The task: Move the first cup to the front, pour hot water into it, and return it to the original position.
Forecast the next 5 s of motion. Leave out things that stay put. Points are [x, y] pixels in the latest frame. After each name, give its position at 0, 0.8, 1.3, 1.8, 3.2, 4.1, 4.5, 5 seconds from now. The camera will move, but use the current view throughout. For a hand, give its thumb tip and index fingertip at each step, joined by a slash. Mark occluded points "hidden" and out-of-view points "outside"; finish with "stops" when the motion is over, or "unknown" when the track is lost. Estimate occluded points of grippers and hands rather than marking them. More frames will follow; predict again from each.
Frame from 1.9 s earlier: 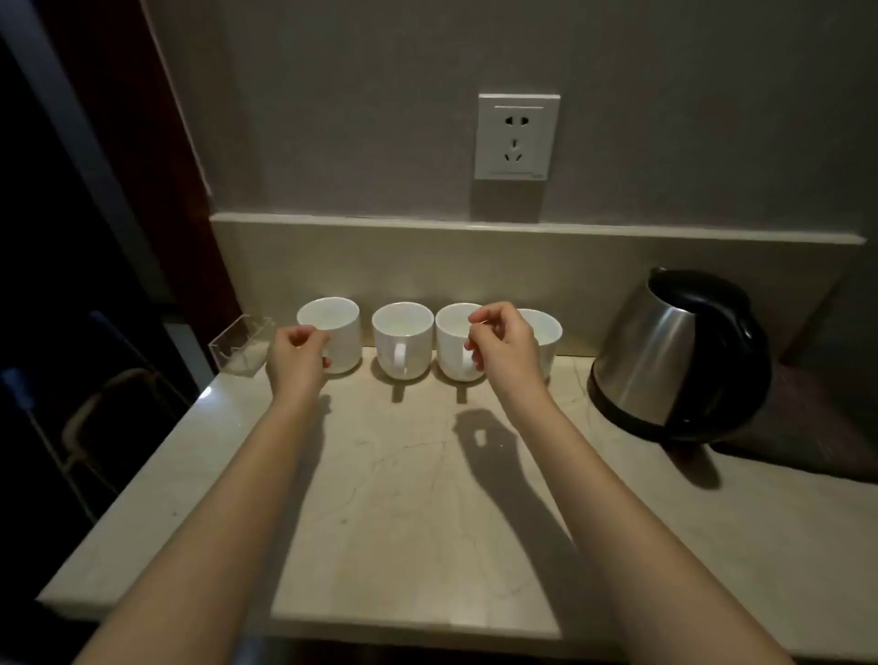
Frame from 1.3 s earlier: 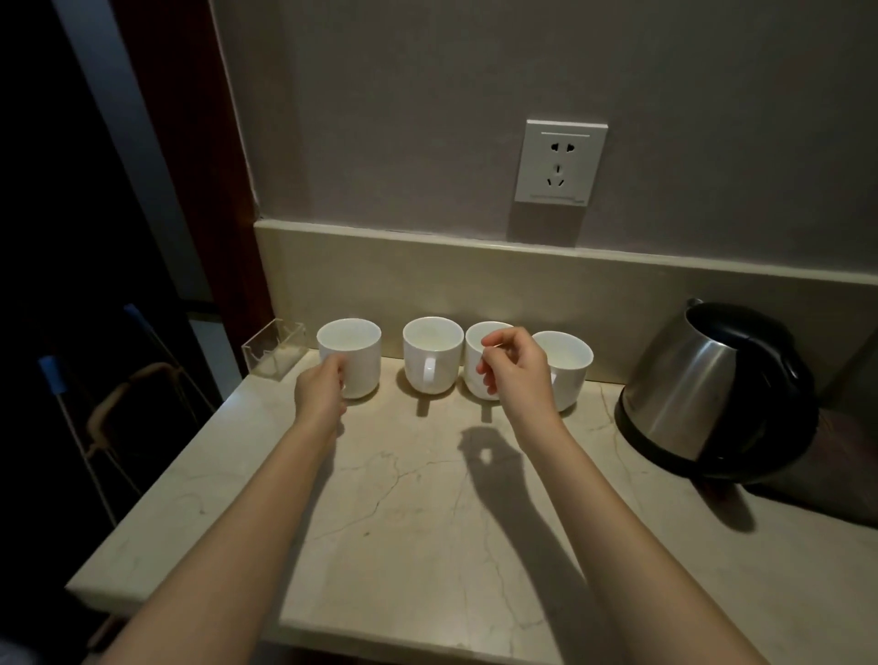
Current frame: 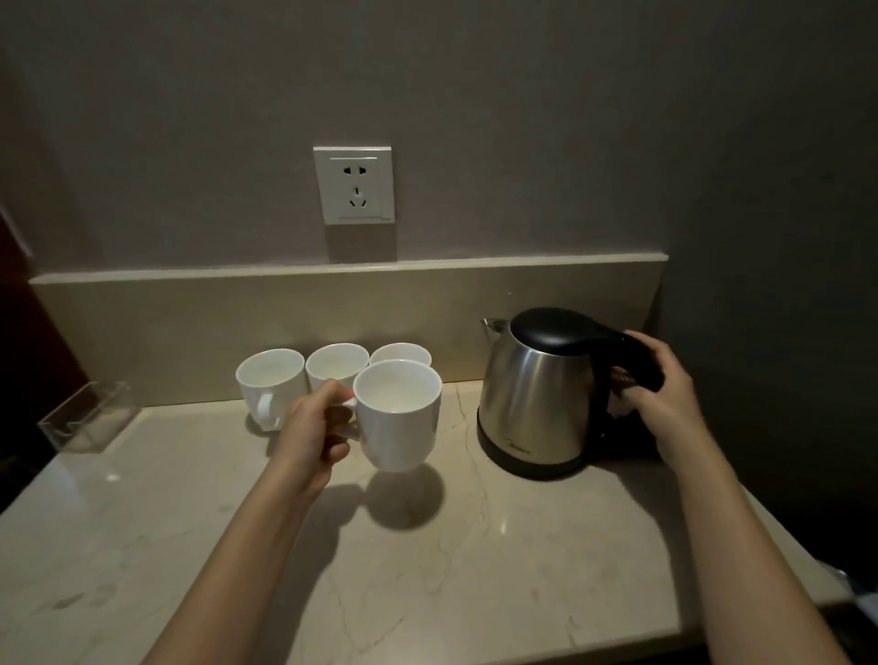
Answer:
white ceramic cup: [398, 413] [414, 405] [379, 422] [358, 450] [365, 485] [349, 482] [349, 489] [352, 493]
steel electric kettle with black handle: [551, 392] [558, 401] [531, 388] [509, 399] [517, 426] [508, 420] [505, 425] [504, 428]
left hand: [347, 399]/[336, 406] [367, 393]/[356, 402] [324, 414]/[306, 420] [301, 441]/[295, 450] [319, 477]/[300, 492] [299, 472]/[282, 485] [302, 481]/[283, 493] [306, 485]/[285, 495]
right hand: [624, 398]/[620, 332] [623, 386]/[627, 368] [603, 341]/[604, 342] [562, 326]/[582, 333] [563, 349]/[571, 345] [552, 336]/[559, 342] [547, 340]/[557, 343] [540, 344]/[554, 344]

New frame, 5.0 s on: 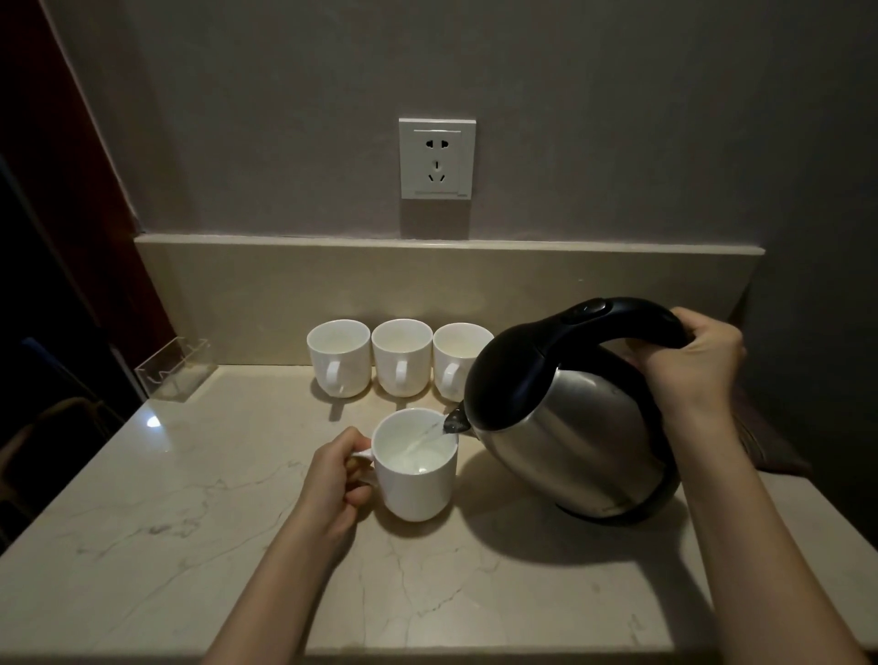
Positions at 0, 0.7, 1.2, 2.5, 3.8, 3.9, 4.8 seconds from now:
white ceramic cup: [414, 463] [415, 463] [415, 463] [417, 463] [420, 465] [419, 465] [325, 434]
steel electric kettle with black handle: [575, 415] [577, 415] [578, 413] [579, 418] [578, 438] stops
left hand: [371, 451]/[352, 458] [370, 452]/[353, 459] [371, 452]/[353, 462] [370, 452]/[353, 459] [372, 456]/[362, 471] [374, 453]/[354, 477] [294, 447]/[310, 450]
right hand: [623, 331]/[637, 333] [624, 327]/[636, 328] [628, 326]/[638, 344] [632, 345]/[637, 344] [644, 474]/[689, 475] [617, 492]/[646, 497] [324, 462]/[355, 408]

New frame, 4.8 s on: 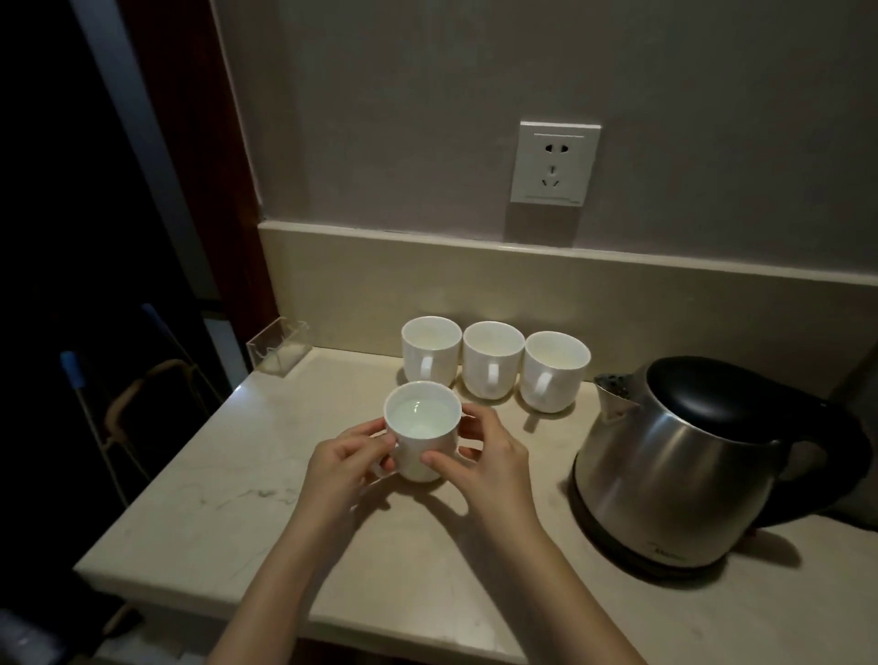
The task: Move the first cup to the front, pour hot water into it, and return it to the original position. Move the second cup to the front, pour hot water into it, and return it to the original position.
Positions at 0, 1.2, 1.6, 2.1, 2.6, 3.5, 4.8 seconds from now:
white ceramic cup: [423, 428] [370, 352] [377, 348] stops
white ceramic cup: [431, 350] [431, 350] [431, 350] [431, 350] [431, 350] [430, 360] [515, 459]
left hand: [396, 436]/[411, 441] [355, 364]/[366, 362] [368, 354]/[373, 361] [368, 347]/[379, 358] [415, 370]/[417, 367] [428, 364]/[437, 390] [481, 428]/[493, 454]
right hand: [422, 455]/[452, 406] [380, 358]/[386, 332] [406, 354]/[407, 333] [407, 356]/[415, 336] [425, 345]/[439, 302] [442, 364]/[461, 332] [556, 409]/[539, 402]

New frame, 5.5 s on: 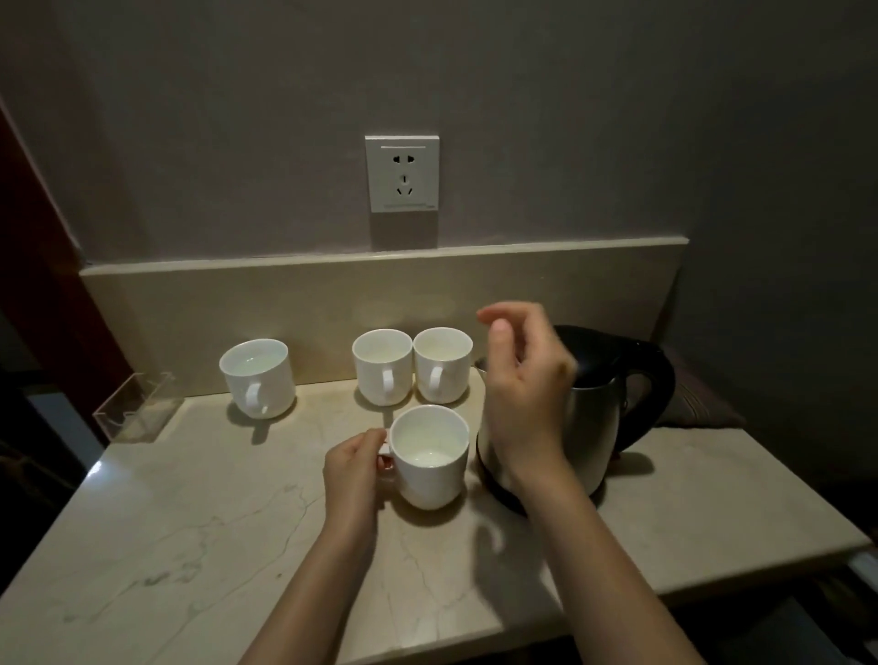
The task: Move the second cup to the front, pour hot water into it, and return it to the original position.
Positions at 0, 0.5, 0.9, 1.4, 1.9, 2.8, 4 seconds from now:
steel electric kettle with black handle: [569, 415] [551, 418] [545, 420] [537, 414] [539, 398] [575, 402] [574, 401]
right hand: [505, 320]/[483, 316] [664, 357]/[645, 345] [614, 409]/[619, 401] [606, 383]/[611, 377] [603, 343]/[606, 344] [625, 340]/[628, 336] [626, 338]/[626, 338]

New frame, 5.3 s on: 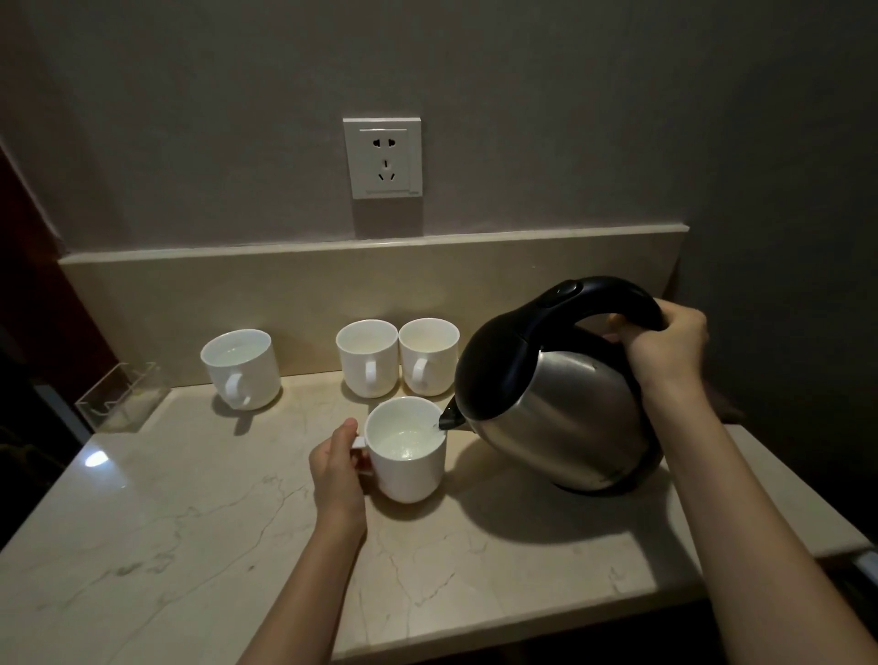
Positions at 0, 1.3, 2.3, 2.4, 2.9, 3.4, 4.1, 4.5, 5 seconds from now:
steel electric kettle with black handle: [561, 391] [561, 386] [565, 398] [569, 398] [589, 407] [595, 417] [601, 414] stops
right hand: [612, 316]/[605, 317] [608, 307]/[605, 310] [621, 331]/[624, 323] [631, 336]/[633, 328] [658, 381]/[672, 372] [667, 408]/[679, 400] [746, 314]/[743, 302] [502, 305]/[493, 304] [408, 417]/[419, 390]

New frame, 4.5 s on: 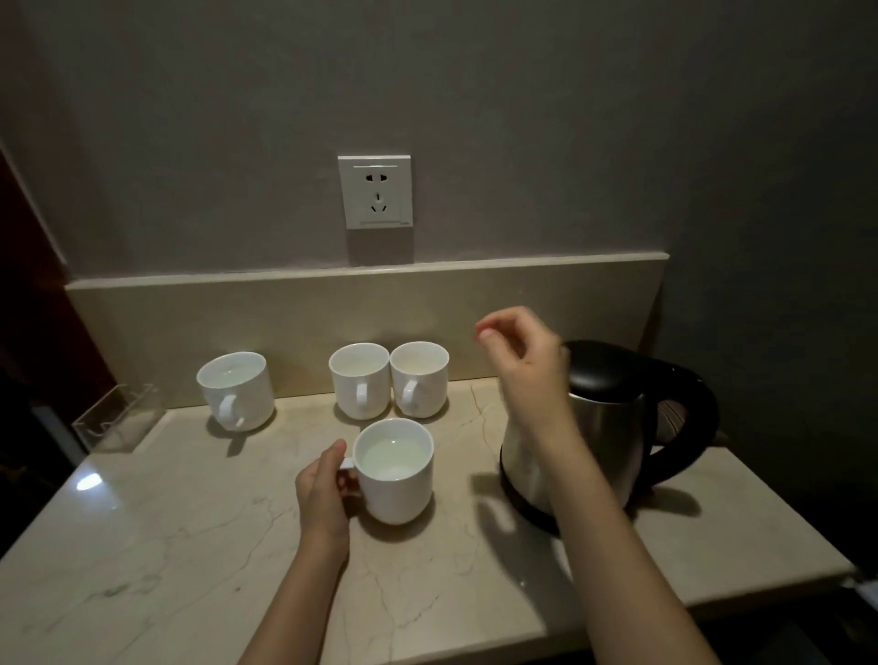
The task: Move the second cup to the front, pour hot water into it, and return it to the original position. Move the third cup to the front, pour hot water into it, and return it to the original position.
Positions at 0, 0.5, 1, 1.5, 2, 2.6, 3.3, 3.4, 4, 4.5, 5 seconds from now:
white ceramic cup: [394, 470] [390, 468] [388, 461] [355, 456] [314, 434] [291, 398] [289, 382] stops
left hand: [339, 440]/[351, 468] [342, 442]/[357, 465] [341, 446]/[357, 453] [322, 467]/[337, 432] [276, 440]/[288, 409] [268, 404]/[272, 376] [280, 388]/[275, 377] [281, 387]/[276, 377] [289, 381]/[278, 377] [363, 393]/[368, 402] [344, 402]/[348, 422]
right hand: [483, 330]/[475, 330] [395, 439]/[407, 412] [344, 498]/[415, 426] [332, 490]/[375, 410] [295, 467]/[329, 402] [285, 419]/[300, 386] [303, 387]/[305, 356] [296, 385]/[307, 355] [326, 359]/[342, 344] [366, 370]/[380, 338] [388, 386]/[400, 360]

